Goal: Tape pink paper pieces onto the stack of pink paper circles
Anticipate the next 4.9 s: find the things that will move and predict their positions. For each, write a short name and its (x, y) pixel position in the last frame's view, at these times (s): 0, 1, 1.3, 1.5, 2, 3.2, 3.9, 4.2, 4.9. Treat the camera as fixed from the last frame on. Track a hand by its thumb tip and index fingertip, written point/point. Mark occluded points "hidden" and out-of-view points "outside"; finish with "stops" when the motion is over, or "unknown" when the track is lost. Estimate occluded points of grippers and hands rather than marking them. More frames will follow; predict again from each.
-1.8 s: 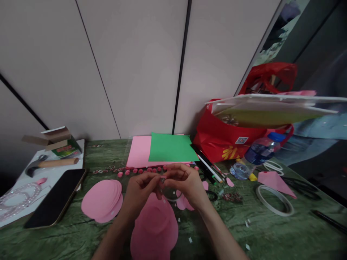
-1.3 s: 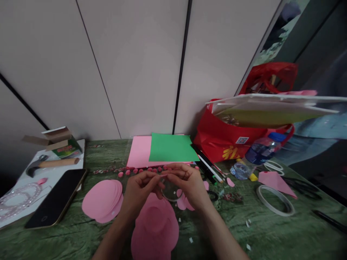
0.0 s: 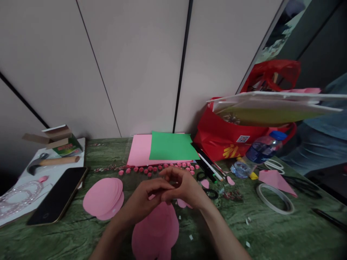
pink paper spiral strip: (164, 201) (169, 202) (171, 194) (171, 191) (170, 191) (168, 194) (167, 196) stops
left hand: (172, 195)/(178, 197) (165, 182)/(171, 174) (164, 179)/(171, 177) (164, 179)/(170, 181) (163, 178)/(168, 183) (162, 175)/(165, 182) (164, 184)/(167, 173) (167, 182)/(169, 180) (165, 179)/(168, 184)
right hand: (161, 202)/(160, 176) (170, 178)/(159, 173) (173, 174)/(168, 173) (172, 171)/(169, 168) (168, 175)/(171, 172) (174, 169)/(175, 166) (177, 171)/(176, 166) (172, 177)/(170, 171) (171, 177)/(174, 172)

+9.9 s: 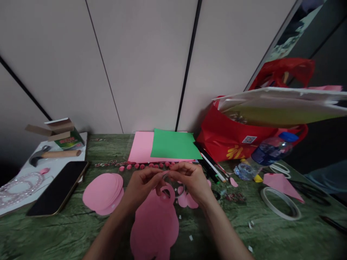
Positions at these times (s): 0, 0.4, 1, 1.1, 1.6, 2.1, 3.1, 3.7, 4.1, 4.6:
left hand: (164, 174)/(167, 177) (166, 176)/(169, 180) (167, 176)/(166, 187) (166, 175)/(166, 185) (166, 175)/(167, 182) (163, 173)/(165, 178) (165, 174)/(167, 177) (164, 173)/(166, 176) (166, 176)/(168, 179) (164, 173)/(166, 176)

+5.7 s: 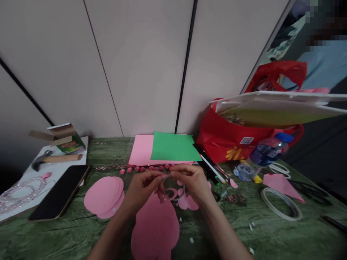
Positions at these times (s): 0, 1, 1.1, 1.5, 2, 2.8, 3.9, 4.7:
left hand: (165, 177)/(167, 178) (164, 175)/(167, 177) (164, 175)/(167, 177) (166, 178)/(169, 180) (167, 179)/(169, 182) (167, 177)/(170, 179) (167, 177)/(169, 176) (169, 185)/(171, 178)

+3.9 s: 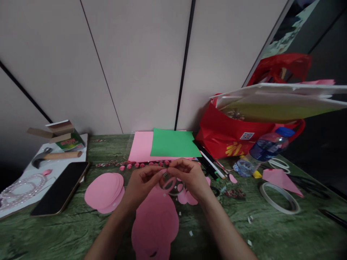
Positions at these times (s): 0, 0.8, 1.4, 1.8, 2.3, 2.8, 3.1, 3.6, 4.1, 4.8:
left hand: (165, 173)/(167, 172) (168, 180)/(169, 174) (166, 177)/(167, 173) (166, 175)/(168, 177) (166, 174)/(167, 178) (162, 173)/(165, 169) (165, 176)/(166, 169) (167, 178)/(166, 170) stops
right hand: (169, 170)/(170, 167) (168, 172)/(170, 169) (169, 170)/(169, 167) (170, 168)/(169, 165) (169, 170)/(170, 166) (169, 168)/(165, 163) (167, 171)/(169, 167) (168, 169)/(164, 164) (166, 173)/(169, 168) (166, 171)/(166, 168)

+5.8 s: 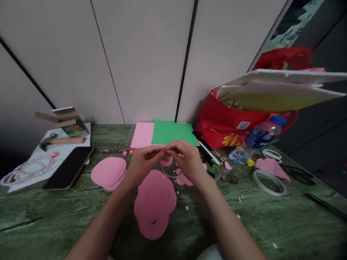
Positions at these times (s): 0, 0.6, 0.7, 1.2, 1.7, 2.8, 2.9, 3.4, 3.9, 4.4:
pink paper spiral strip: (166, 158) (163, 159) (161, 156) (162, 151) (163, 150) (162, 151) (162, 150) (159, 147) (158, 148) (161, 150)
left hand: (168, 153)/(171, 148) (164, 151)/(167, 151) (161, 149)/(163, 149) (160, 148)/(162, 147) (169, 159)/(166, 148) (159, 147)/(157, 147) (158, 147)/(156, 146) (164, 149)/(161, 146) (159, 147)/(158, 148) (160, 146)/(158, 145)
right hand: (168, 151)/(164, 152) (162, 156)/(161, 149) (162, 154)/(161, 148) (166, 150)/(168, 144) (167, 150)/(170, 137) (168, 147)/(166, 141) (164, 154)/(166, 142) (168, 145)/(167, 146) (163, 152)/(165, 150) (162, 155)/(162, 157)

